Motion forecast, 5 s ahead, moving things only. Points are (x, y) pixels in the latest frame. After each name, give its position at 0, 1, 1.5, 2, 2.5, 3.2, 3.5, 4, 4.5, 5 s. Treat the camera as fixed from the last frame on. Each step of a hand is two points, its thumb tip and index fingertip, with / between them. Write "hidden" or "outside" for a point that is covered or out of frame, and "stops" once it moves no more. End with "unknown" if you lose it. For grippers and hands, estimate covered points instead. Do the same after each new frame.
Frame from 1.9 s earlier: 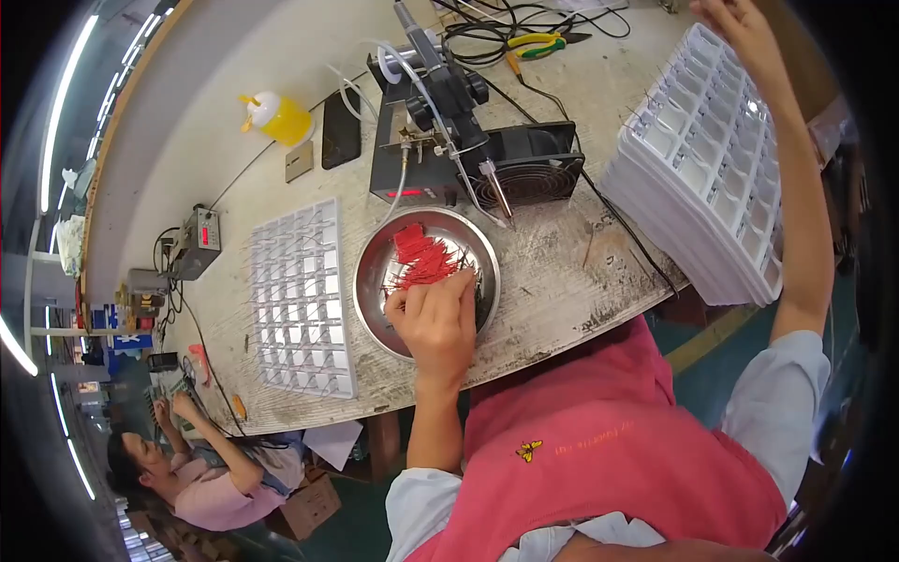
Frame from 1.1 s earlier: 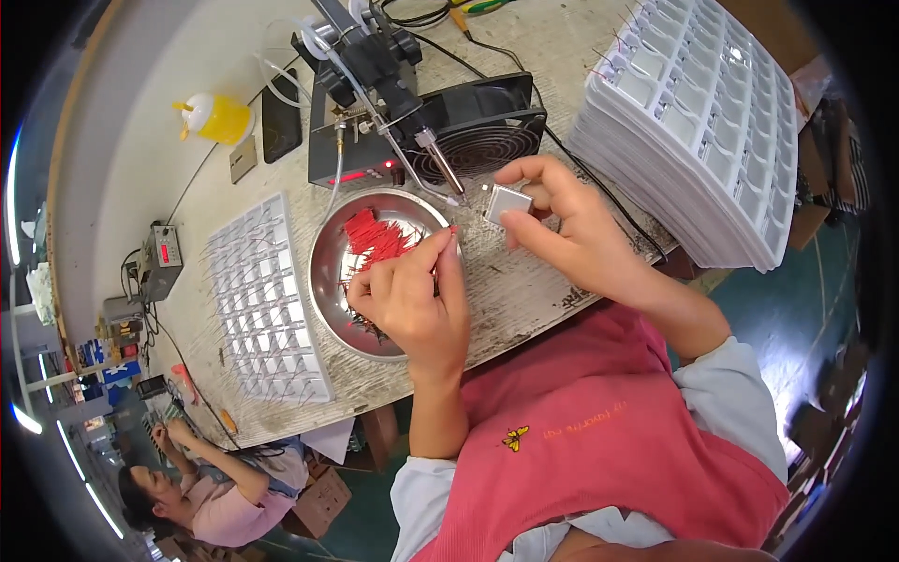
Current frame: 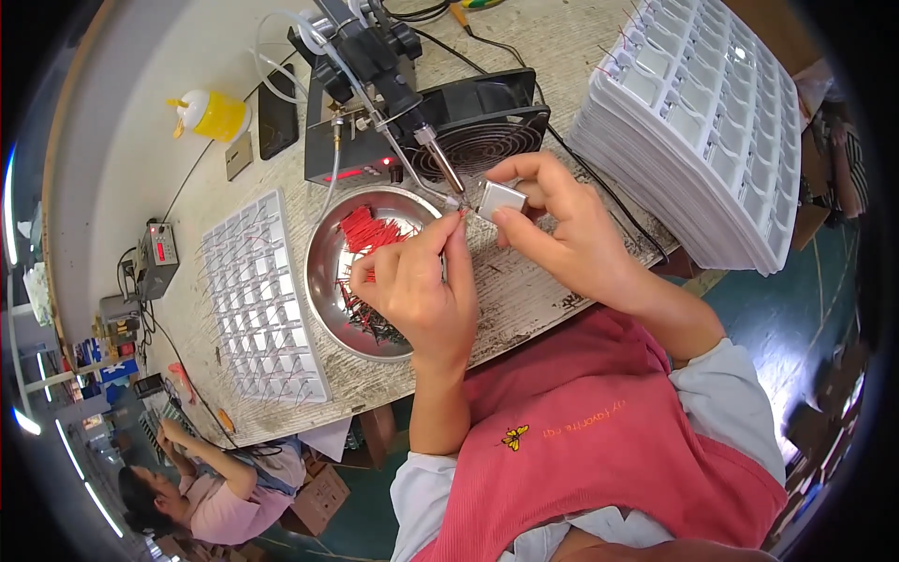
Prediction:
silver pouch battery: (501, 202) (516, 186) (497, 216) (495, 217) (497, 218) (498, 220) (500, 221) (523, 213) (662, 209) outside
short red wire: (462, 209) (471, 205) hidden hidden hidden hidden hidden (493, 227) (604, 231) hidden
short black wire: hidden hidden (460, 219) (464, 220) (468, 220) (470, 220) (471, 221) (530, 219) (608, 220) hidden
right hand: (497, 218)/(498, 176) (514, 201)/(518, 167) (497, 229)/(499, 198) (494, 231)/(496, 199) (497, 232)/(498, 202) (502, 233)/(500, 203) (505, 231)/(499, 202) (523, 224)/(524, 197) (660, 224)/(668, 192) outside

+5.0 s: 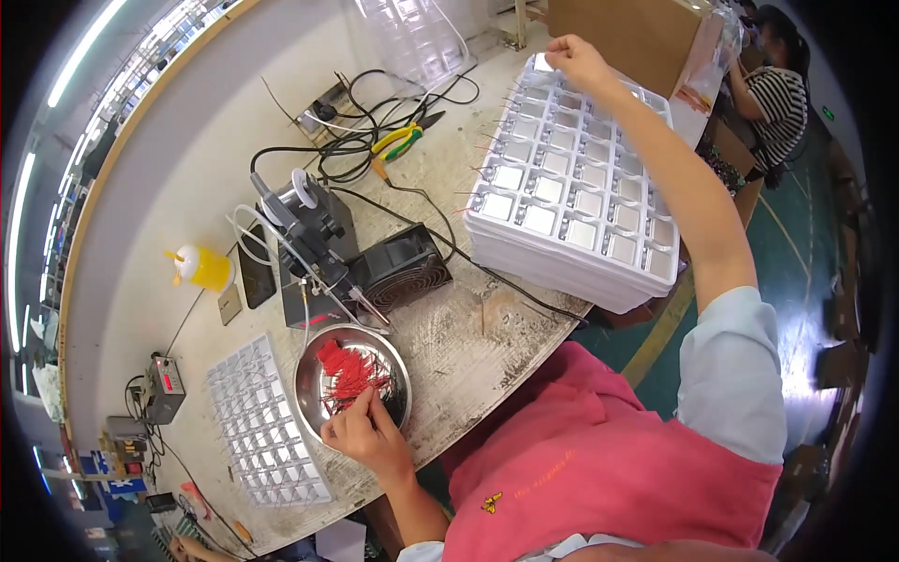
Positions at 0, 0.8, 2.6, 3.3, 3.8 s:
silver pouch battery: hidden hidden (465, 349) (436, 323) (427, 316)
short red wire: hidden hidden (375, 380) (387, 361) (394, 341)
left hand: (374, 394)/(370, 390) (375, 394)/(370, 390) (380, 391)/(370, 380) (387, 374)/(381, 366) (397, 357)/(388, 348)
right hand: (542, 55)/(544, 48) (537, 75)/(536, 69) (474, 358)/(459, 346) (441, 335)/(427, 307) (427, 327)/(422, 303)

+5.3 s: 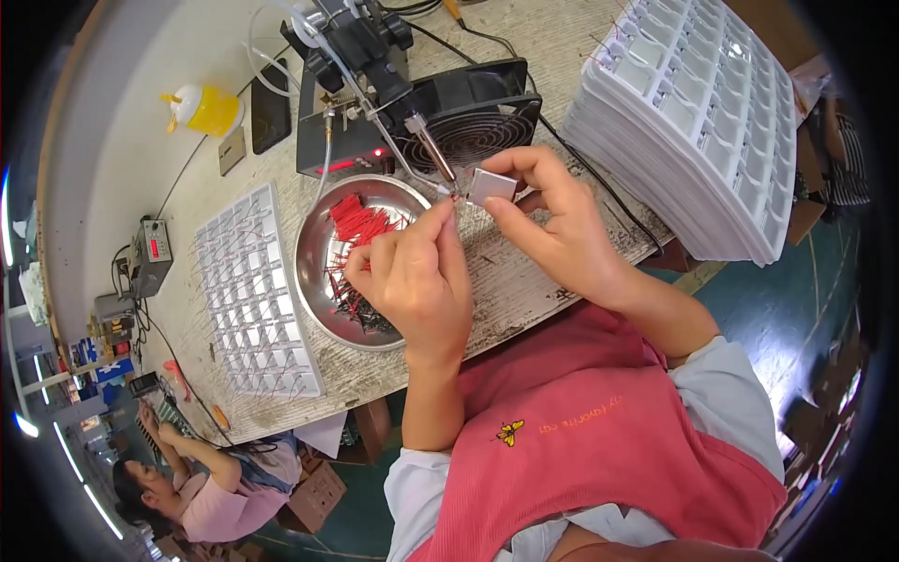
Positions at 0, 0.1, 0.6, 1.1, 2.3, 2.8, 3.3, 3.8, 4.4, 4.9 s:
silver pouch battery: (492, 188) (492, 189) (503, 178) (514, 168) (489, 205) (488, 203) (488, 204) (489, 206) (555, 206) outside
short red wire: (455, 200) (455, 199) (456, 200) (470, 188) hidden hidden hidden hidden hidden hidden
left hand: (449, 219)/(444, 204) (449, 219)/(444, 204) (450, 220)/(443, 207) (444, 224)/(434, 213) (452, 225)/(445, 213) (451, 223)/(445, 211) (452, 222)/(443, 208) (452, 225)/(446, 213) (412, 244)/(408, 232) (397, 242)/(395, 228)

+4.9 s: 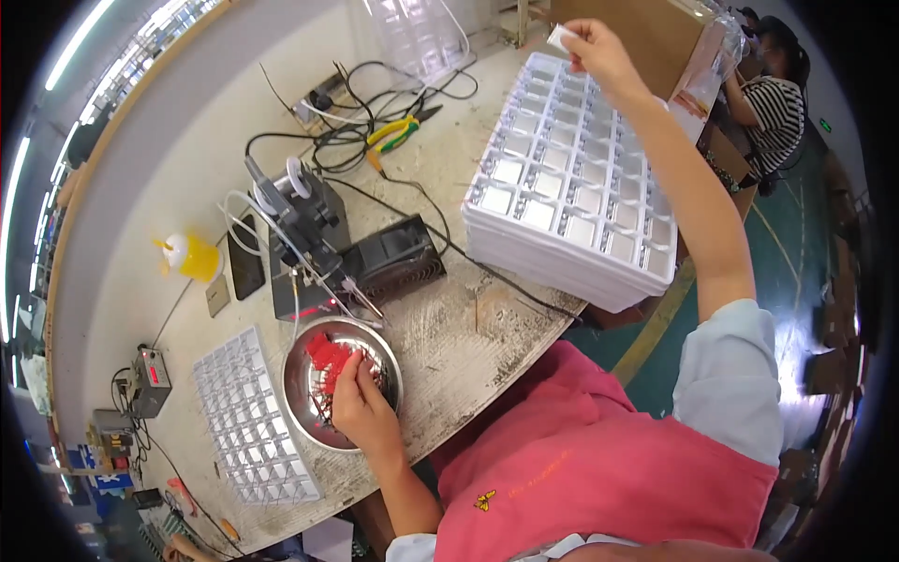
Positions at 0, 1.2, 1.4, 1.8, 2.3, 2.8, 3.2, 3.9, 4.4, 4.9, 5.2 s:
silver pouch battery: hidden hidden hidden hidden hidden (449, 345) (427, 323) (417, 313) stops
short red wire: hidden hidden hidden hidden hidden (375, 368) (386, 353) (389, 332) (389, 325) stops
left hand: (361, 366)/(357, 355) (361, 369)/(358, 354) (360, 369)/(356, 354) (356, 377)/(348, 359) (360, 383)/(355, 374) (374, 379)/(369, 373) (386, 367)/(380, 359) (389, 345)/(383, 342) (389, 337)/(383, 333) stops
right hand: (558, 36)/(559, 33) (574, 73)/(576, 69) (574, 77)/(581, 73) (575, 64)/(575, 54) (540, 217)/(531, 195) (447, 356)/(445, 338) (429, 334)/(422, 310) (419, 325)/(413, 299) stops

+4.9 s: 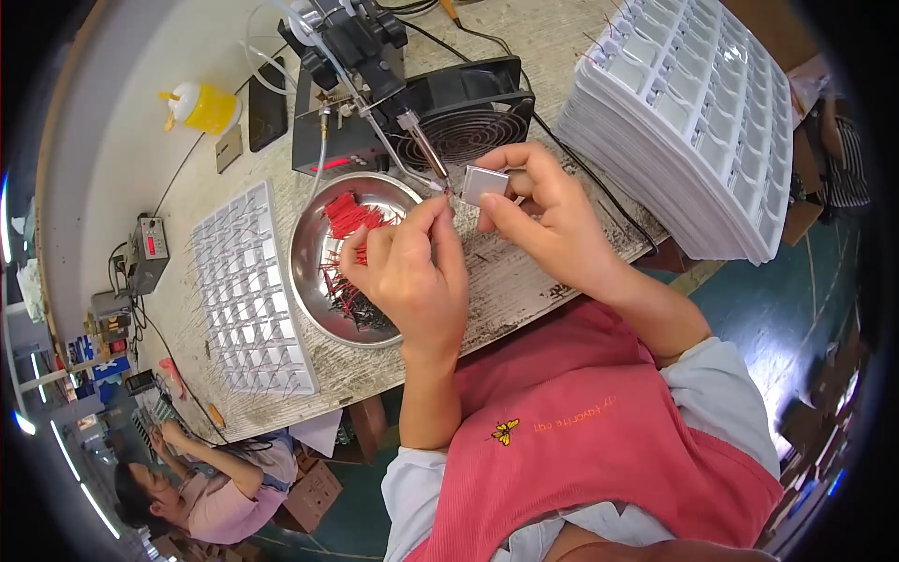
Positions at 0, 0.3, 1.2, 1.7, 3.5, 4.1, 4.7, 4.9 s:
silver pouch battery: (485, 187) (486, 187) (485, 187) (489, 196) (478, 200) (482, 204) (688, 182) (740, 2)
short red wire: (447, 194) (450, 195) (449, 197) (457, 216) hidden hidden (626, 206) hidden
short black wire: hidden hidden hidden (430, 209) (447, 201) (450, 205) (633, 191) hidden
left hand: (444, 212)/(439, 203) (446, 213)/(441, 204) (444, 215)/(439, 206) (428, 226)/(421, 217) (442, 222)/(437, 211) (444, 226)/(437, 217) (400, 257)/(392, 248) (396, 255)/(390, 244)
right hand: (484, 201)/(484, 167) (484, 201)/(482, 170) (485, 199)/(485, 169) (494, 207)/(492, 179) (484, 213)/(483, 185) (487, 211)/(485, 186) (699, 196)/(707, 172) (747, 9)/outside

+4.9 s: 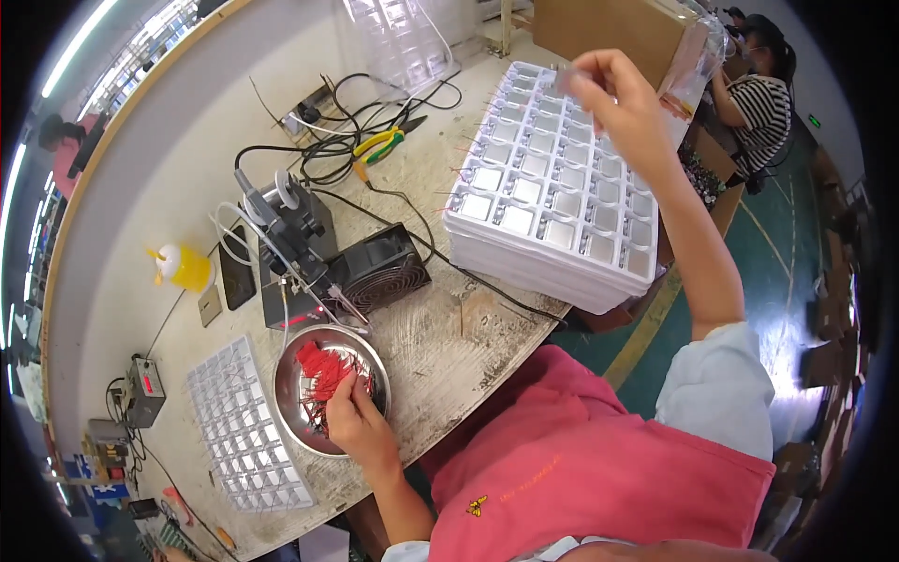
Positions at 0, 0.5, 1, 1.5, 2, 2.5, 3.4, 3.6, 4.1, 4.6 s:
silver pouch battery: hidden hidden hidden hidden (615, 169) (421, 322) (404, 313) (407, 315) (415, 306) (424, 297)
short red wire: hidden hidden hidden hidden (370, 373) (380, 355) (377, 332) (381, 333) (385, 333) (398, 324)
left hand: (357, 382)/(351, 374) (360, 383)/(352, 373) (358, 384)/(351, 373) (359, 388)/(349, 375) (365, 390)/(359, 383) (380, 373)/(374, 363) (380, 352)/(374, 344) (383, 351)/(376, 343) (384, 352)/(378, 344) (378, 357)/(372, 348)
right hand: (574, 83)/(574, 72) (561, 74)/(564, 69) (554, 95)/(559, 91) (559, 87)/(567, 76) (578, 199)/(582, 169) (423, 333)/(413, 308) (406, 327)/(399, 300) (409, 328)/(402, 302) unknown

